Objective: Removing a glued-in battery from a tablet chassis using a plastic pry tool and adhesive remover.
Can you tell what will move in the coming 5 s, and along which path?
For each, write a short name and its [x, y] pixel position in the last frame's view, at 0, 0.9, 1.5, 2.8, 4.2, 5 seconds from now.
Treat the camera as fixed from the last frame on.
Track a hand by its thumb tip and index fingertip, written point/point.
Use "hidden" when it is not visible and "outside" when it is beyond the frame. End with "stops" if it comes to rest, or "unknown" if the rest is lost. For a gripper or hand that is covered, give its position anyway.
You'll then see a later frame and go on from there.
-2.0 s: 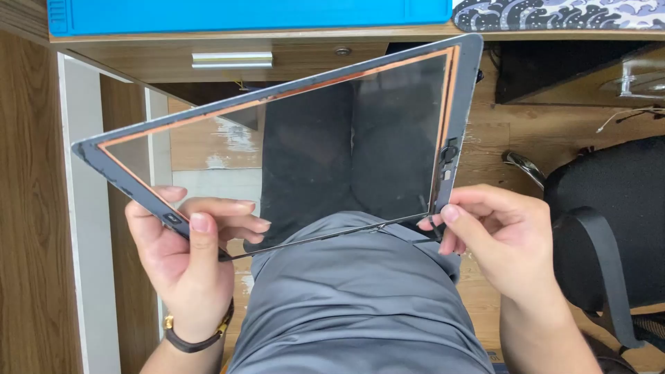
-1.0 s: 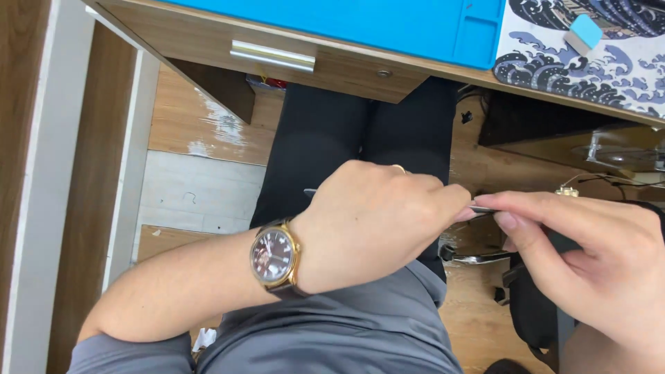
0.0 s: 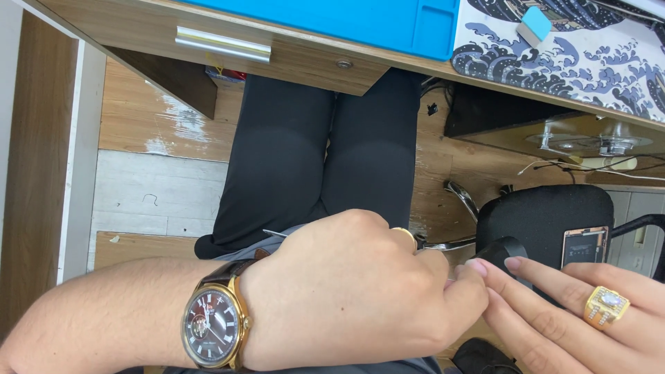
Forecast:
tablet front glass panel: [274, 234] [276, 244] [286, 245] [274, 241] [434, 226] [403, 174]
left hand: [448, 288]/[450, 275] [483, 373]/[448, 296] [468, 314]/[450, 293] [443, 264]/[424, 289] [396, 216]/[421, 194] [357, 192]/[384, 177]
right hand: [499, 354]/[480, 298] [505, 339]/[482, 311] [498, 345]/[469, 299] [466, 350]/[421, 320] [489, 214]/[491, 208] [421, 173]/[421, 173]

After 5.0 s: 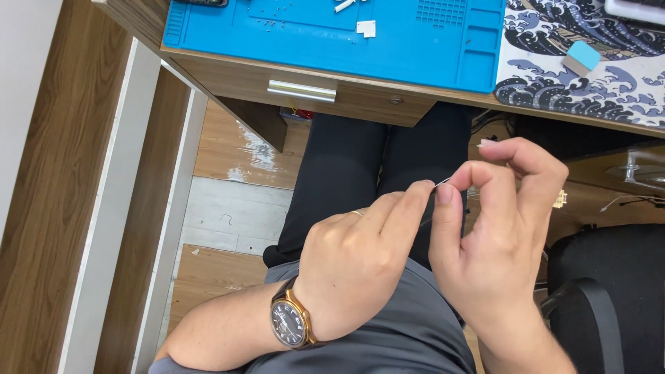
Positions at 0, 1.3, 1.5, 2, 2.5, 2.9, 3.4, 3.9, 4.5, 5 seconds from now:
tablet front glass panel: [439, 185] [466, 185] [469, 189] [466, 187] [466, 181] [471, 184] [447, 184] [455, 174] [466, 184] [455, 192]
left hand: [400, 200]/[423, 187] [442, 205]/[450, 177] [440, 205]/[450, 182] [440, 211]/[446, 183] [456, 205]/[443, 182] [445, 206]/[446, 181] [402, 203]/[430, 175] [424, 198]/[438, 170] [424, 210]/[444, 183] [397, 213]/[434, 190]
right hand: [454, 183]/[456, 184] [495, 178]/[480, 192] [509, 187]/[487, 197] [487, 172]/[486, 178] [495, 179]/[483, 183] [502, 182]/[494, 179] [594, 157]/[592, 162] [486, 153]/[465, 170] [503, 171]/[496, 177] [561, 176]/[547, 182]

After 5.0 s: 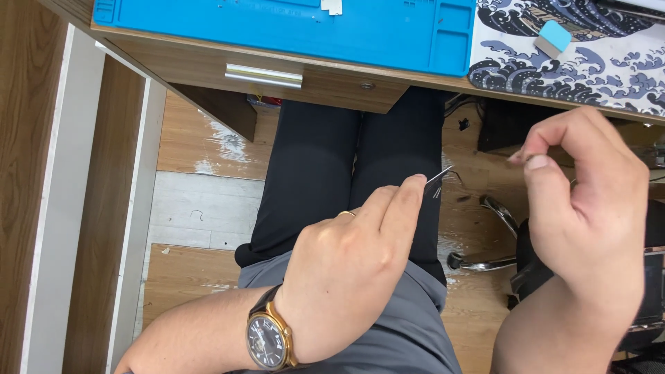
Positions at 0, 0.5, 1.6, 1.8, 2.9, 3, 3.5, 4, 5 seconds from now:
tablet front glass panel: [436, 182] [397, 191] [434, 193] [438, 172] [540, 249] [580, 247] [594, 221] [599, 240] [594, 278]
rose-gold tablet chassis with battery: [647, 303] [647, 303] [647, 303] [647, 303] [647, 303] [647, 303] [662, 290] outside [614, 254]
left hand: [376, 206]/[414, 180] [353, 163]/[368, 141] [305, 136]/[313, 114] [302, 130]/[307, 108] [559, 189]/[555, 179] [608, 194]/[598, 186] [625, 177]/[621, 170] [631, 192]/[628, 188] [598, 174]/[597, 236]
right hand: [541, 160]/[528, 166] [564, 219]/[550, 225] [591, 234]/[587, 249] [556, 252]/[561, 255] [628, 338]/[628, 336] [649, 329]/[643, 332] [642, 303]/[630, 303] outside [634, 280]/[606, 260]

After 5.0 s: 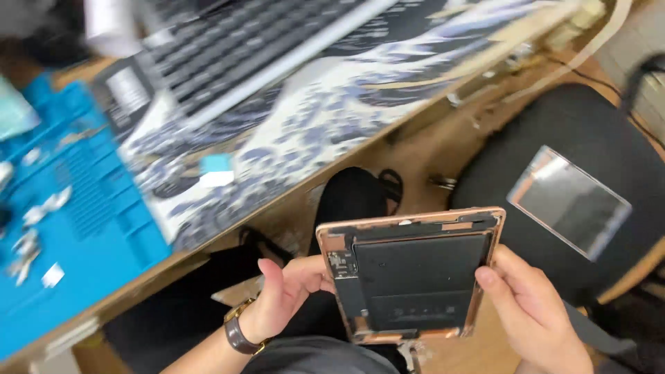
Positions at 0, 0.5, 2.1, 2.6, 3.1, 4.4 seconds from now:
rose-gold tablet chassis with battery: [410, 276] [126, 366] outside outside outside outside
light blue pry tool: [216, 169] hidden hidden outside outside outside
left hand: [261, 264]/[363, 281] [82, 366]/[137, 339] outside outside outside outside
right hand: [483, 270]/[459, 250] [151, 322]/[143, 322] unknown

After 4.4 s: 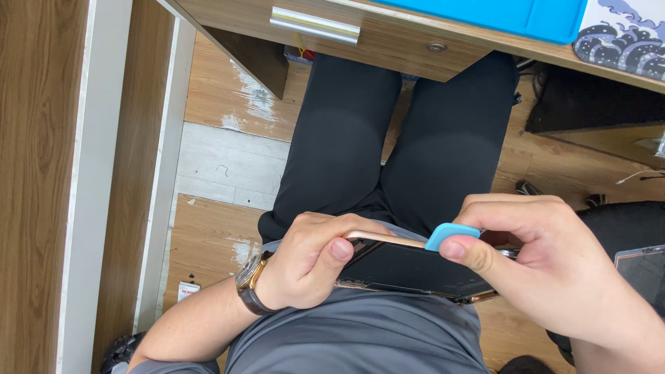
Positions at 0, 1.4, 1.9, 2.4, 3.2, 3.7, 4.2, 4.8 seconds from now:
rose-gold tablet chassis with battery: [416, 267] [347, 88] hidden hidden [435, 111] [433, 104] [402, 139] [397, 161]
light blue pry tool: [450, 237] hidden outside stops
yellow adhesive remover bottle: hidden outside hidden hidden [558, 98] [609, 160] [637, 99] outside
left hand: [343, 246]/[393, 235] [242, 34]/[310, 64] unknown
right hand: [440, 241]/[453, 268] outside outside unknown

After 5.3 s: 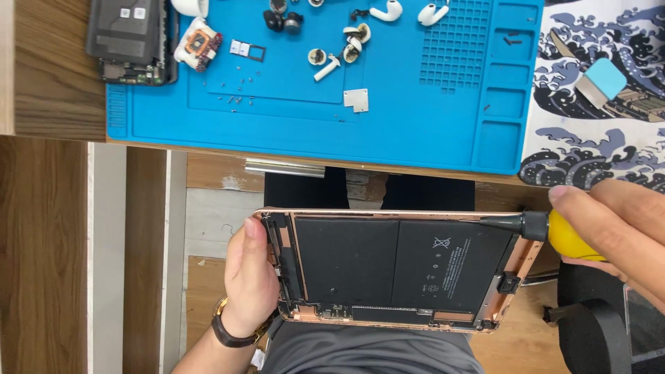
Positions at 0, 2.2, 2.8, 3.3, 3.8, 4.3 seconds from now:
rose-gold tablet chassis with battery: [393, 270] [365, 239] [393, 226] [378, 215] [384, 221] [388, 241]
light blue pry tool: [601, 82] [600, 90] [583, 116] [483, 174] [465, 184] [483, 202]
left hand: [249, 221]/[285, 241] [243, 186]/[266, 179] [289, 177]/[283, 215] [293, 171]/[282, 208] [292, 175]/[281, 212] [278, 196]/[274, 232]
right hand: [599, 255]/[558, 193] [582, 92]/[613, 76] [550, 125]/[537, 122] [467, 169]/[468, 168] [465, 172]/[459, 169] [482, 202]/[460, 182]

